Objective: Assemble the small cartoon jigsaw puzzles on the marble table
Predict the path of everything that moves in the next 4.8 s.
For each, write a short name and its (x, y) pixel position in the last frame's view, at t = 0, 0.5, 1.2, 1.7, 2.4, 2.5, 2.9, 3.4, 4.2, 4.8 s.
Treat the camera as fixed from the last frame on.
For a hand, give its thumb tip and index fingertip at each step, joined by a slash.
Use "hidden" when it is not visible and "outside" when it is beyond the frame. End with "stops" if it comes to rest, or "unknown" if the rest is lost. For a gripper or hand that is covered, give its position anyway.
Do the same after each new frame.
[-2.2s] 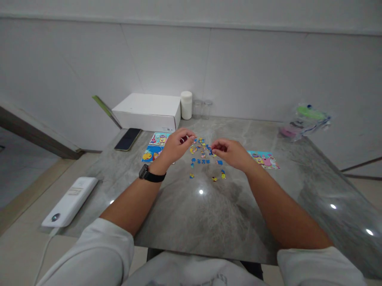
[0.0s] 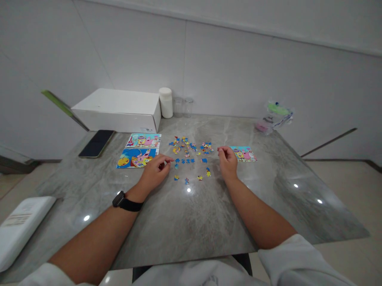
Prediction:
blue edge puzzle piece: hidden hidden hidden hidden hidden hidden (200, 137) (186, 149) (186, 157) (183, 159)
left hand: (170, 163)/(173, 162) (169, 163)/(171, 164) (169, 166)/(172, 167) (169, 164)/(172, 165) (170, 164)/(173, 165) (169, 164)/(173, 164) (167, 163)/(171, 157) (185, 155)/(185, 148) (183, 163)/(183, 159) (181, 162)/(180, 159)
right hand: (220, 149)/(218, 150) (218, 151)/(216, 151) (219, 148)/(217, 148) (214, 143)/(209, 141) (214, 145)/(211, 143) (215, 145)/(212, 144) (202, 139)/(201, 138) (186, 152)/(186, 148) (189, 155)/(186, 155) (186, 157)/(184, 158)

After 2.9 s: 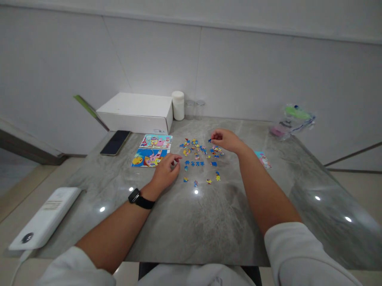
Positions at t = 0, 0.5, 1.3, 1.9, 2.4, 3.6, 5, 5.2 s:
blue edge puzzle piece: (211, 141) (196, 152) (195, 159) (192, 161) (192, 161) (193, 160) (197, 163) (197, 163)
left hand: (177, 164)/(182, 159) (195, 158)/(195, 150) (192, 165)/(193, 161) (190, 164)/(190, 161) (190, 165)/(190, 161) (192, 163)/(193, 159) (194, 166)/(196, 165) (194, 166)/(195, 165)
right hand: (212, 143)/(211, 142) (196, 154)/(196, 151) (199, 158)/(196, 158) (196, 160)/(193, 161) (196, 160)/(193, 161) (197, 157)/(194, 156) (200, 165)/(197, 162) (200, 165)/(198, 163)

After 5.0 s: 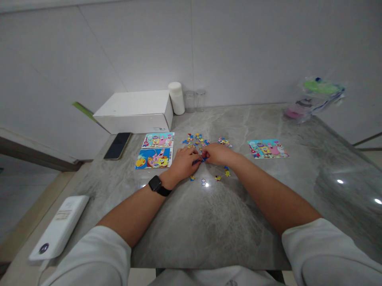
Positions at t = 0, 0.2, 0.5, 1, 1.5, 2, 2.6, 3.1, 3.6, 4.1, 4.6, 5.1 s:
left hand: (200, 162)/(202, 161) (200, 162)/(202, 162) (201, 162)/(201, 162) (199, 161)/(202, 160) (190, 157)/(192, 155) (187, 158)/(190, 158) (187, 159)/(189, 158) (188, 158)/(189, 157) (189, 157)/(190, 155) (187, 157)/(188, 156) (174, 150)/(179, 149) (184, 156)/(191, 155)
right hand: (207, 161)/(203, 158) (207, 161)/(204, 158) (207, 161)/(204, 159) (207, 161)/(204, 158) (204, 161)/(201, 159) (197, 162)/(195, 159) (196, 160)/(194, 158) (196, 160)/(194, 158) (197, 159)/(194, 158) (196, 160)/(194, 158) (197, 159)/(193, 157) (198, 150)/(195, 149)

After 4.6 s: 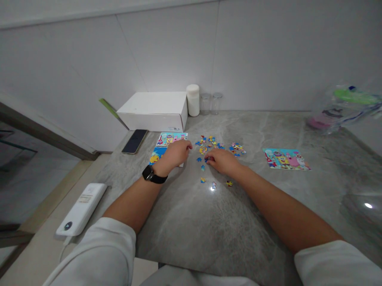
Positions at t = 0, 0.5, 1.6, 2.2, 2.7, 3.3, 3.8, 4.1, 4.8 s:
blue knobbed puzzle piece: (207, 160) (206, 161) (206, 161) (209, 160) (221, 183) stops
left hand: (187, 150)/(191, 150) (196, 157)/(202, 157) (200, 161)/(201, 158) (208, 162)/(208, 155) (217, 186)/(221, 177) (220, 190)/(219, 185) (219, 187)/(217, 182) (220, 189)/(218, 182) (220, 188)/(218, 187)
right hand: (208, 161)/(204, 159) (211, 152)/(208, 151) (211, 152)/(208, 152) (211, 163)/(211, 163) (224, 182)/(224, 185) (224, 184)/(222, 186) (224, 186)/(218, 180) (223, 188)/(220, 184) (225, 188)/(220, 184)

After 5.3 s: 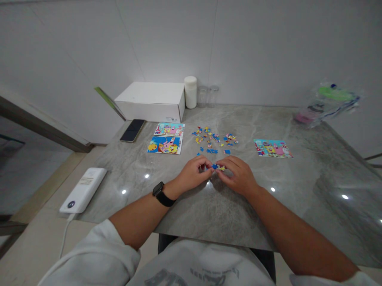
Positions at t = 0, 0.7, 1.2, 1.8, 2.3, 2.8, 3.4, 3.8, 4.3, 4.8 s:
blue knobbed puzzle piece: (215, 167) (201, 156) (191, 151) hidden hidden hidden hidden hidden hidden hidden
small blue puzzle piece: hidden hidden hidden hidden (210, 140) (203, 147) (201, 148) (201, 148) (200, 148) (203, 150)
left hand: (213, 169)/(211, 170) (200, 154)/(198, 157) (191, 149)/(190, 151) (210, 152)/(204, 152) (200, 140)/(200, 141) (200, 149)/(201, 147) stops
right hand: (217, 170)/(215, 167) (216, 171)/(210, 168) (220, 168)/(213, 167) (220, 156)/(218, 148) (211, 141)/(209, 139) (206, 146)/(204, 147) (205, 146)/(202, 148) (203, 146)/(201, 147) (204, 146)/(201, 148) (213, 139)/(211, 139)

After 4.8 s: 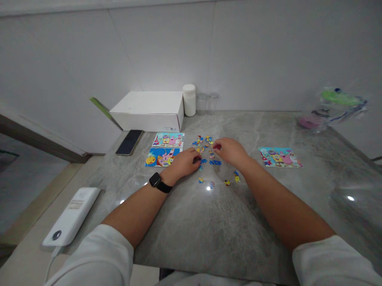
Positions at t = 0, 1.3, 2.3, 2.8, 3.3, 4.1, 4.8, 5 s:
left hand: (200, 162)/(201, 160) (190, 151)/(191, 143) (193, 155)/(196, 148) (192, 154)/(195, 148) (190, 153)/(195, 147) (209, 154)/(211, 150) (221, 156)/(223, 151) (215, 156)/(217, 151)
right hand: (215, 150)/(213, 150) (243, 141)/(243, 139) (241, 144)/(234, 142) (231, 147)/(229, 145) (227, 148)/(226, 145) (227, 149)/(225, 144) (227, 150)/(225, 147) (232, 148)/(229, 145)

